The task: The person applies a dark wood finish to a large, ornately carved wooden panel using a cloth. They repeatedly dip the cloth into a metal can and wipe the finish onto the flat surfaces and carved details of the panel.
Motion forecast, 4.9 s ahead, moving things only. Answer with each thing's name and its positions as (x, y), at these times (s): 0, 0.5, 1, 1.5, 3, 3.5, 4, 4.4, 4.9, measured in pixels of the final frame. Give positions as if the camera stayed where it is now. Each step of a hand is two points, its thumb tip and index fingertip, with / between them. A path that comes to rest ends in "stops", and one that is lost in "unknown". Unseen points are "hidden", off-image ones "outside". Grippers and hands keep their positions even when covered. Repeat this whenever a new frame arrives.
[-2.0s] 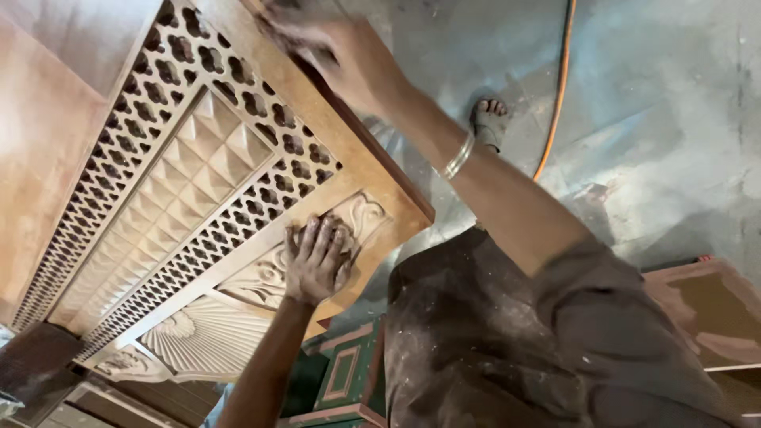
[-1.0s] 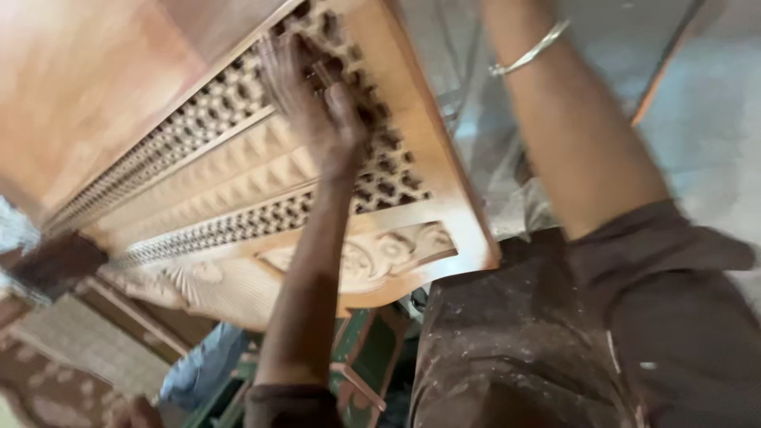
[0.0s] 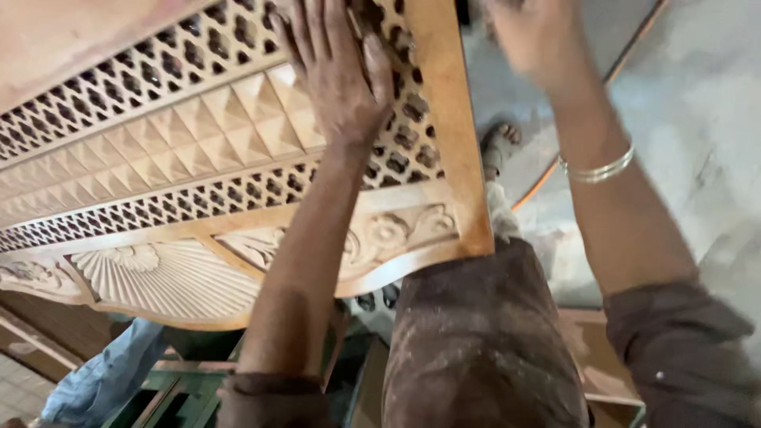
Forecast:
stained brown striped cloth: hidden (500, 171) outside outside outside outside outside (481, 140) (487, 220)
left hand: (371, 40)/outside (388, 35)/outside (393, 40)/outside outside outside outside unknown
right hand: (511, 45)/(506, 37) (509, 196)/(511, 164) outside outside outside unknown

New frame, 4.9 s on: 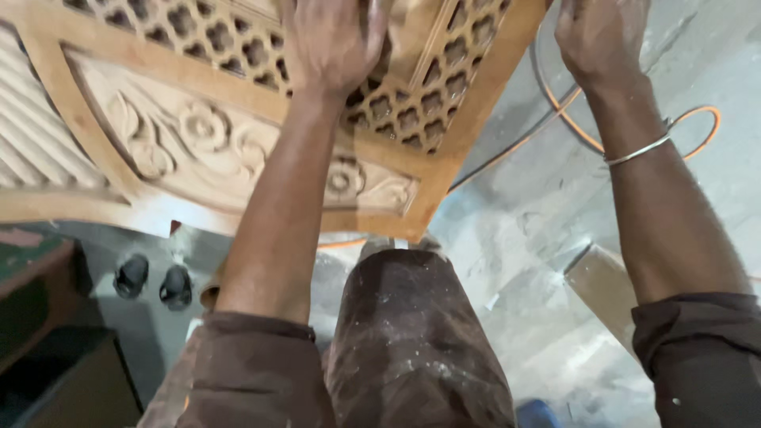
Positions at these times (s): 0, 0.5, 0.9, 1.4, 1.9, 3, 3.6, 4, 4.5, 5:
stained brown striped cloth: (441, 209) (413, 270) (397, 230) (144, 202) hidden hidden (421, 164) outside (98, 184) (383, 246)

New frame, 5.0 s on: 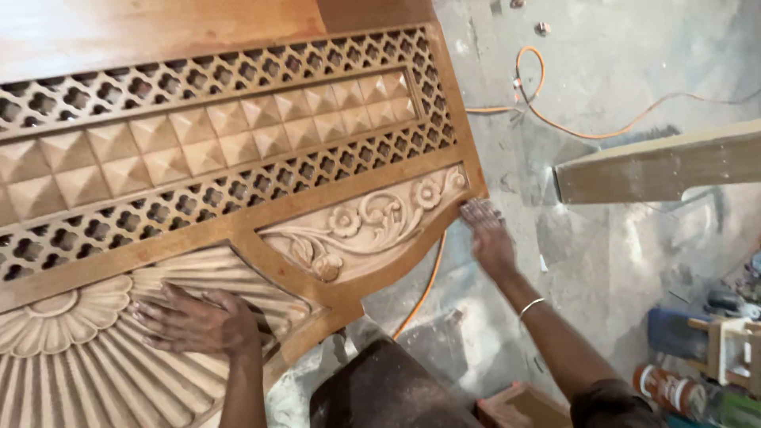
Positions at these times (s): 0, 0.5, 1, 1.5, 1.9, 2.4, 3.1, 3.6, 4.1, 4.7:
stained brown striped cloth: (477, 208) (399, 275) (355, 326) (197, 237) outside outside outside outside outside outside
left hand: (205, 285)/(161, 283) (210, 292)/(160, 286) (211, 300)/(166, 289) (13, 378)/outside outside outside outside outside outside outside
right hand: (476, 233)/(462, 210) (405, 301)/(380, 276) (368, 348)/(336, 335) (204, 264)/(174, 240) outside outside outside outside outside outside

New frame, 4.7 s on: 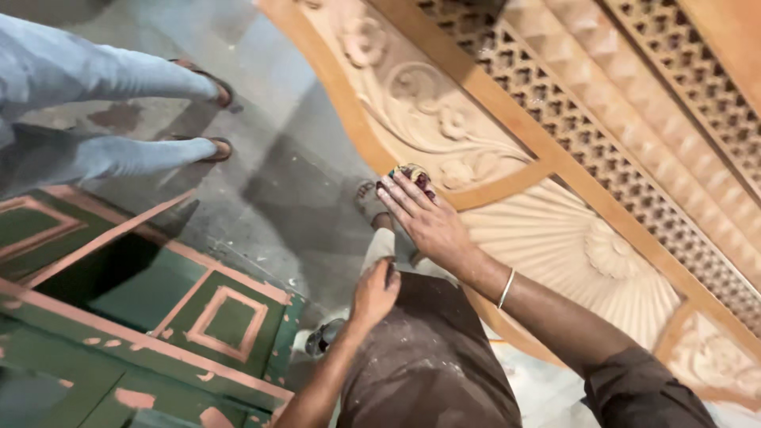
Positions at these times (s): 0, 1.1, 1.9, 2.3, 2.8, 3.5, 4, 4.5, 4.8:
stained brown striped cloth: (410, 181) (334, 61) (398, 242) (404, 322) (381, 347) (234, 288) (254, 255) (252, 274) (270, 275)
left hand: (397, 273)/(393, 258) (323, 287)/(320, 275) (356, 279)/(349, 254) (396, 311)/(391, 295) (350, 357)/(352, 357) (195, 296)/(196, 249) (214, 286)/(187, 221) (239, 260)/(236, 243) (243, 270)/(251, 257)
right hand: (407, 221)/(386, 188) (314, 93)/(293, 49) (398, 254)/(400, 223) (433, 350)/(425, 314) (406, 345)/(409, 332) (277, 300)/(280, 285) (297, 264)/(308, 234) (263, 303)/(286, 283) (280, 296)/(294, 250)

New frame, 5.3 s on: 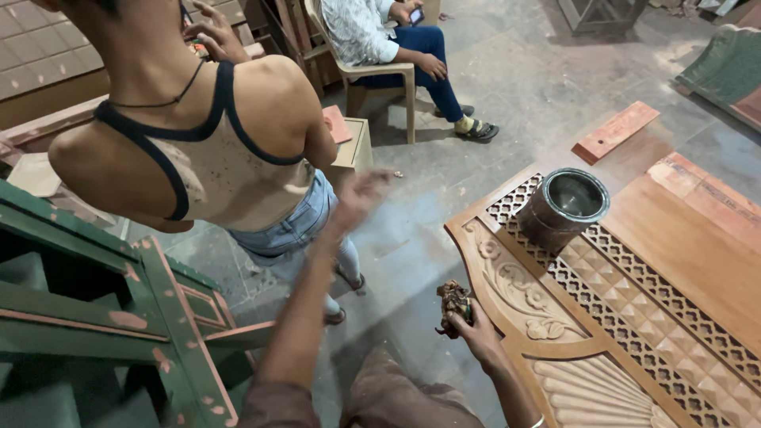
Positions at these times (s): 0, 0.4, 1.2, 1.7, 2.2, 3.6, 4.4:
stained brown striped cloth: (454, 308) (453, 315) (453, 306) (444, 289) (415, 264) (427, 220) (423, 202)
left hand: (379, 186)/(386, 173) (315, 134)/(321, 126) (358, 285)/(394, 294) (433, 289)/(432, 276) (405, 271)/(408, 264) (388, 211)/(395, 212) (371, 195)/(377, 195)
right hand: (451, 314)/(453, 307) (449, 320)/(449, 313) (451, 316)/(452, 307) (446, 305)/(459, 285) (417, 274)/(425, 269) (469, 221)/(475, 216) (469, 191)/(473, 189)

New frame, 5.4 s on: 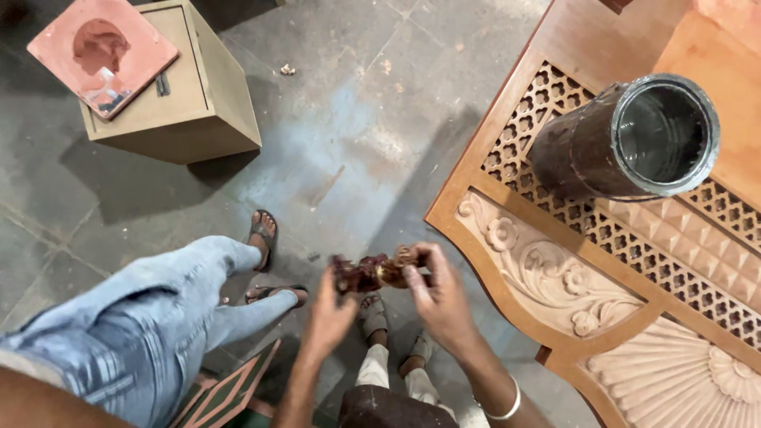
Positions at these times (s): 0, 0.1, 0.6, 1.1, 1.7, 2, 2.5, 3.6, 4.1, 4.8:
stained brown striped cloth: (376, 272) (390, 274) (406, 269) (379, 278) (383, 295) (377, 287) (410, 287) (431, 382) outside outside
left hand: (346, 294)/(338, 269) (373, 303)/(364, 265) (384, 287)/(379, 274) (378, 263)/(378, 259) (319, 261)/(326, 251) (330, 281)/(376, 273) (356, 266)/(369, 254) (343, 330)/(366, 319) outside/(451, 423) outside
right hand: (411, 270)/(413, 259) (397, 273)/(398, 263) (414, 268)/(416, 254) (396, 309)/(394, 299) (378, 339)/(383, 284) (368, 326)/(390, 266) (424, 320)/(444, 278) (438, 373)/(423, 324) (529, 393)/(487, 366) outside

